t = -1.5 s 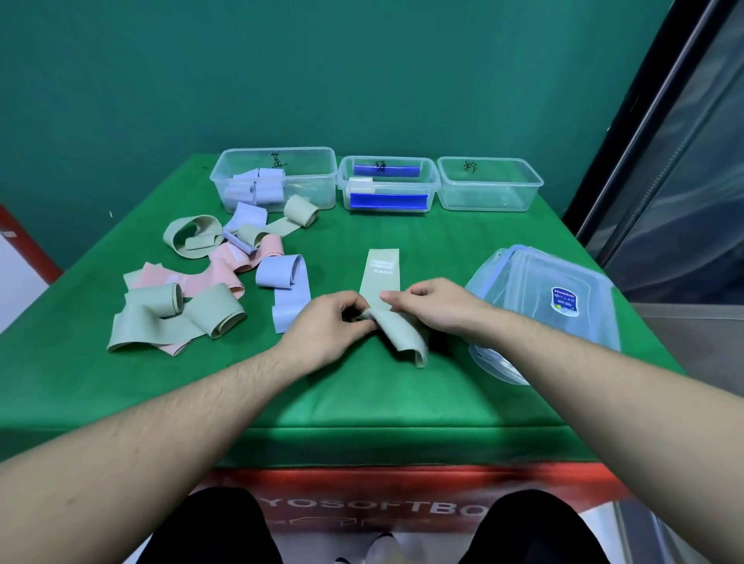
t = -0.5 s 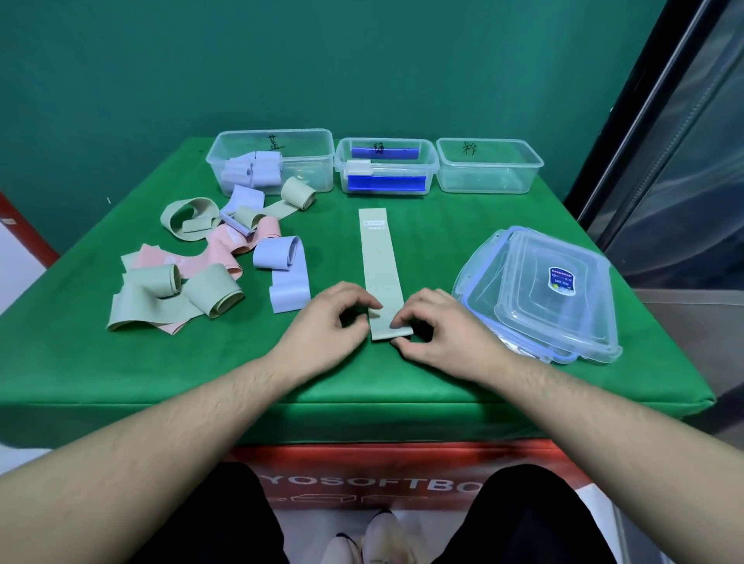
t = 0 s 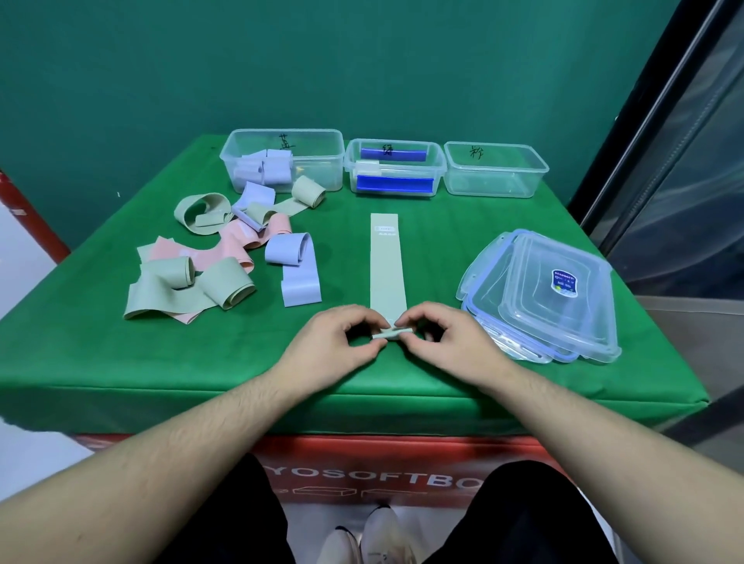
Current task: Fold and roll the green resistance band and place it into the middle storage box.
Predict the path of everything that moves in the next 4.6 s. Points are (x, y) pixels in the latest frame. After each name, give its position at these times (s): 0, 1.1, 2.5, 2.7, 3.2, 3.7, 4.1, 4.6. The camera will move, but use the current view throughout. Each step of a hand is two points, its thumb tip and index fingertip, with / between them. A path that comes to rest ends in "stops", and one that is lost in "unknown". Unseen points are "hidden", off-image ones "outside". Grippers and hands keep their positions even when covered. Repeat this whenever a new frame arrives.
left hand: (381, 342)/(387, 330) (380, 335)/(386, 325) (381, 329)/(383, 325) (380, 327)/(382, 322) (376, 328)/(383, 318) (382, 327)/(386, 316) stops
right hand: (402, 337)/(398, 328) (399, 337)/(397, 331) (399, 333)/(398, 323) (400, 330)/(397, 315) (402, 332)/(399, 312) (406, 326)/(399, 314) (402, 333)/(398, 323) (403, 330)/(399, 317)

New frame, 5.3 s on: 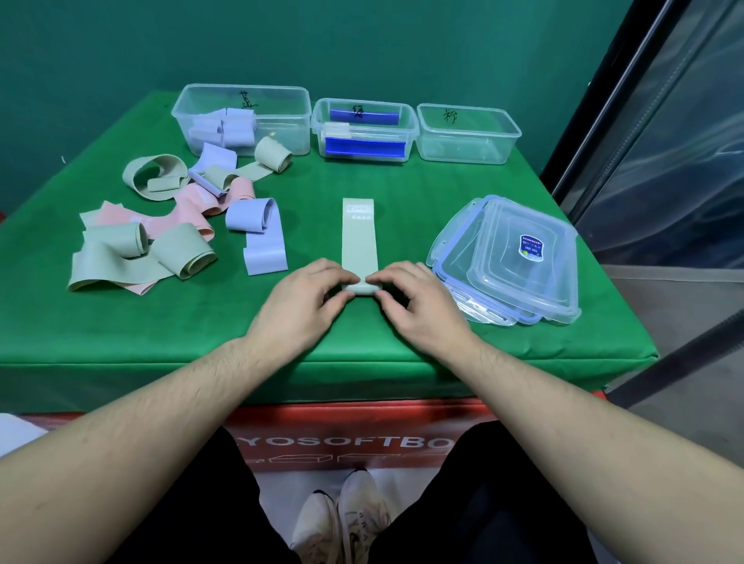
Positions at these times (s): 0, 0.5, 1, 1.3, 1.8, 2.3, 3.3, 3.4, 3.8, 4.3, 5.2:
green resistance band: (360, 251) (359, 271) (359, 267) (358, 265) (358, 262) (359, 272) (364, 292) (364, 292) (364, 290) (364, 287) (364, 282)
left hand: (352, 291)/(355, 280) (352, 317)/(355, 305) (352, 307)/(356, 296) (350, 297)/(356, 286) (353, 300)/(357, 282) (352, 312)/(354, 298) (350, 335)/(354, 317) (350, 334)/(353, 320) (352, 329)/(357, 312) (350, 322)/(357, 303) (354, 313)/(360, 295)
right hand: (379, 292)/(368, 280) (376, 317)/(371, 303) (371, 306)/(368, 293) (369, 303)/(365, 292) (367, 302)/(363, 287) (367, 309)/(364, 296) (371, 332)/(367, 318) (371, 331)/(367, 316) (370, 327)/(365, 311) (371, 321)/(366, 306) (375, 313)/(369, 295)

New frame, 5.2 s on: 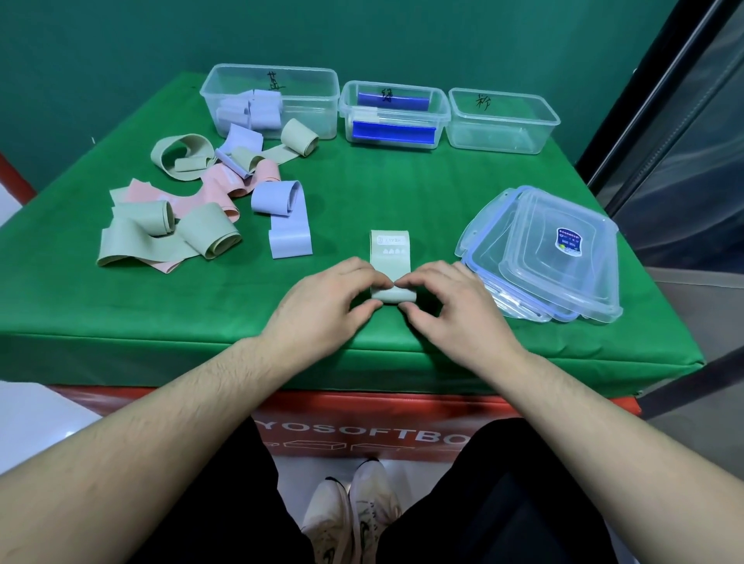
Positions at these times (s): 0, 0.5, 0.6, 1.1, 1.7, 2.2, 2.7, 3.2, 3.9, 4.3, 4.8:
green resistance band: (392, 271) (395, 299) (396, 298) (396, 294) (397, 288) (397, 284) (397, 281) (398, 280) (399, 304) (399, 298) (397, 292)
left hand: (380, 303)/(387, 284) (381, 334)/(386, 318) (381, 331)/(386, 315) (380, 324)/(391, 306) (381, 314)/(392, 297) (379, 306)/(388, 289) (380, 300)/(389, 281) (384, 296)/(390, 277) (386, 320)/(389, 297) (386, 311)/(390, 295) (382, 309)/(384, 286)
right hand: (401, 303)/(396, 285) (409, 332)/(403, 311) (408, 333)/(402, 306) (404, 325)/(399, 301) (404, 314)/(398, 293) (405, 304)/(400, 285) (404, 301)/(398, 279) (407, 300)/(401, 280) (404, 325)/(402, 302) (405, 314)/(403, 289) (406, 303)/(400, 278)

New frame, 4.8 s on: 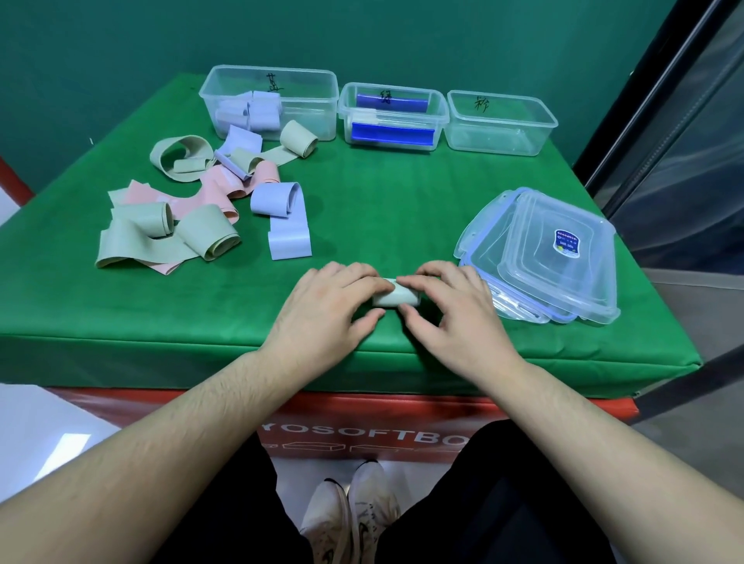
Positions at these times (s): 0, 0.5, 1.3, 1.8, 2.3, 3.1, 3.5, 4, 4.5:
green resistance band: (396, 294) (394, 282) (405, 252) (391, 201) (409, 161) (393, 103) (387, 84) (399, 106) (390, 117)
left hand: (381, 310)/(383, 288) (381, 291)/(385, 269) (379, 232)/(399, 250) (358, 188)/(391, 206) (367, 159)/(397, 184) (381, 104)/(377, 94) (381, 77)/(374, 74) (362, 78)/(370, 86) (360, 102)/(361, 116)
right hand: (405, 305)/(399, 279) (400, 291)/(397, 267) (382, 247)/(386, 236) (361, 220)/(366, 173) (376, 175)/(394, 146) (397, 106)/(400, 91) (391, 83)/(394, 81) (403, 106)/(410, 106) (396, 121)/(403, 117)

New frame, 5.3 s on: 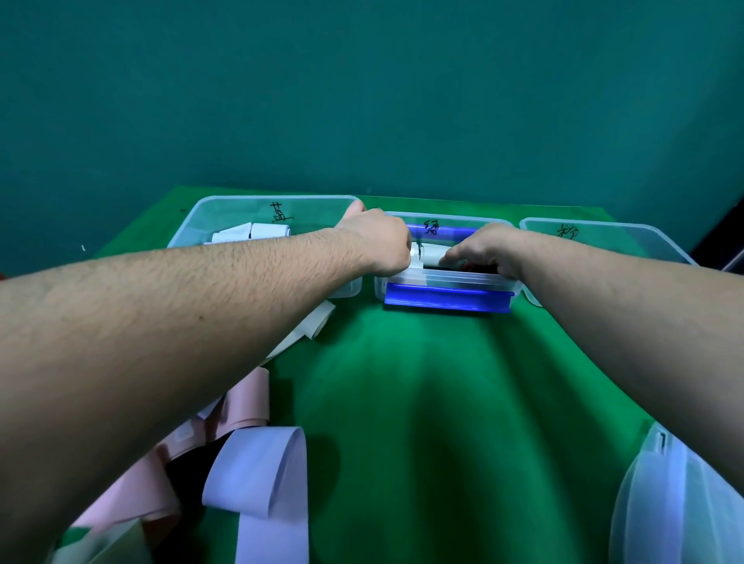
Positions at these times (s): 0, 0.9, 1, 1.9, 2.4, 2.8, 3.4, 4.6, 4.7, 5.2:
green resistance band: (312, 322) hidden hidden (298, 315) (301, 326) (458, 531) hidden outside outside outside
left hand: (396, 242)/(399, 256) (391, 304)/(404, 298) (373, 337)/(387, 324) (265, 376)/(286, 357) (279, 388)/(282, 351) outside/(390, 441) unknown
right hand: (437, 267)/(454, 265) (437, 281)/(432, 287) (425, 302)/(421, 320) (295, 339)/(318, 305) (330, 333)/(331, 332) (523, 428)/(463, 465) unknown

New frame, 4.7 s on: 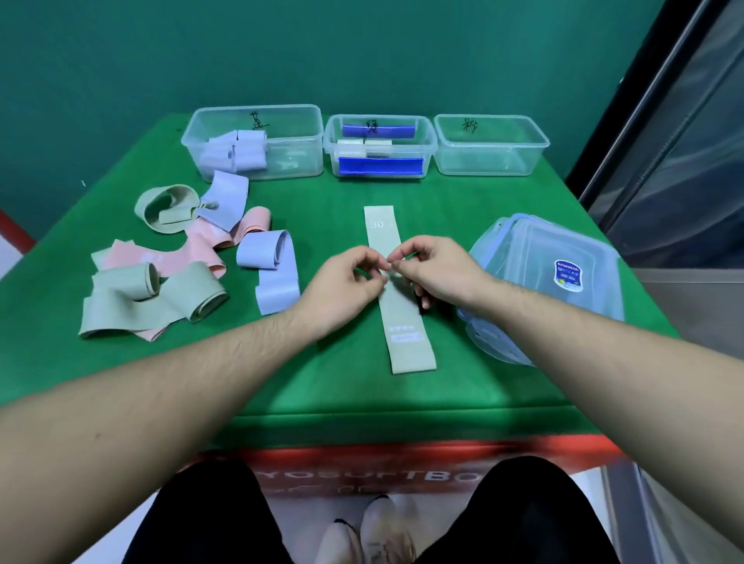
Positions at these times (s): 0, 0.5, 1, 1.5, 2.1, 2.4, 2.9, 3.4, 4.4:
left hand: (384, 280)/(388, 272) (408, 374)/(406, 355) (396, 356)/(400, 351) (395, 347)/(399, 346) (396, 353)/(399, 351) (398, 355)/(402, 352) (400, 365)/(397, 346) (398, 358)/(394, 345) (395, 355)/(397, 333)
right hand: (395, 265)/(391, 264) (418, 374)/(411, 350) (412, 356)/(409, 348) (413, 350)/(416, 350) (414, 358)/(414, 359) (413, 355)/(412, 354) (412, 350)/(409, 349) (417, 363)/(407, 342) (417, 345)/(415, 332)

